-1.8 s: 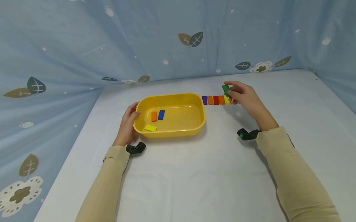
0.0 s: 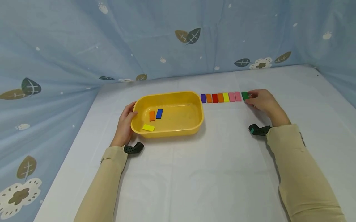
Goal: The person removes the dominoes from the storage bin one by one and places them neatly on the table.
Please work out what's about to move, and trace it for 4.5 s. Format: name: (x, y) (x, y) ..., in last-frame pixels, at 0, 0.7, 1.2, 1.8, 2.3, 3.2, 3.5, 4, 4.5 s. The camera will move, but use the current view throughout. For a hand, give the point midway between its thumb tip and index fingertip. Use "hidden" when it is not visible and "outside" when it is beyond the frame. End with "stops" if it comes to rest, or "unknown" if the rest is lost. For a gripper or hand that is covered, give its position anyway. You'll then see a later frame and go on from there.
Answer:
right hand: (248, 96) (247, 96) (245, 89) (218, 87) (188, 103) (142, 122) (138, 128) (139, 137) (140, 137)

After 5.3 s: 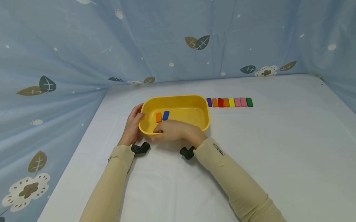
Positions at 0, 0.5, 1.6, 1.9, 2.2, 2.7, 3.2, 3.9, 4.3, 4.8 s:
yellow domino: hidden hidden (184, 122) (184, 114) (194, 104) (214, 95) (235, 93) (256, 99) (256, 101) (256, 102)
right hand: (153, 141) (152, 137) (177, 119) (181, 114) (192, 103) (212, 92) (235, 89) (258, 95) (259, 98) (259, 100)

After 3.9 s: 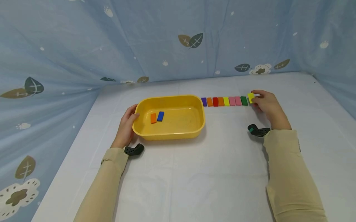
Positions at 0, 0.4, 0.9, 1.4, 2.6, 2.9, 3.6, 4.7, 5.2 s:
right hand: (253, 94) (254, 96) (254, 98) (253, 98) (223, 85) (202, 90) (174, 113) (149, 123) (150, 126)

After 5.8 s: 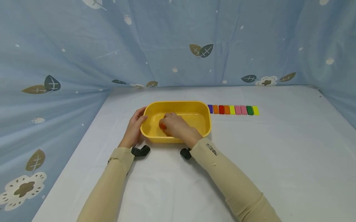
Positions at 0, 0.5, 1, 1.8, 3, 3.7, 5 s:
orange domino: (162, 126) (162, 121) (167, 117) (196, 113) (249, 96) (265, 109) (262, 110)
right hand: (161, 130) (157, 122) (163, 118) (192, 113) (249, 92) (267, 106) (265, 111)

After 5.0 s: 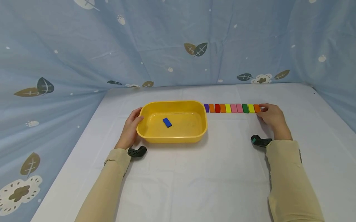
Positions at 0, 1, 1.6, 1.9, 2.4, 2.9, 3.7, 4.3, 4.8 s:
blue domino: (167, 122) (167, 122) (167, 122) (167, 122) (167, 122) (166, 123) (170, 129) (171, 133) (170, 132)
right hand: (260, 110) (242, 94) (202, 100) (184, 115) (166, 126) (163, 132) (168, 134) stops

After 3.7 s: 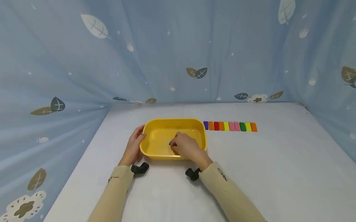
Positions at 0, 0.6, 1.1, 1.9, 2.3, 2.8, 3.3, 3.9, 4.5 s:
blue domino: (172, 144) (172, 148) (171, 146) (172, 133) (190, 129) (219, 120) (247, 117) (262, 125) (260, 128)
right hand: (170, 149) (172, 150) (170, 150) (171, 137) (190, 132) (219, 118) (249, 116) (266, 125) (266, 128)

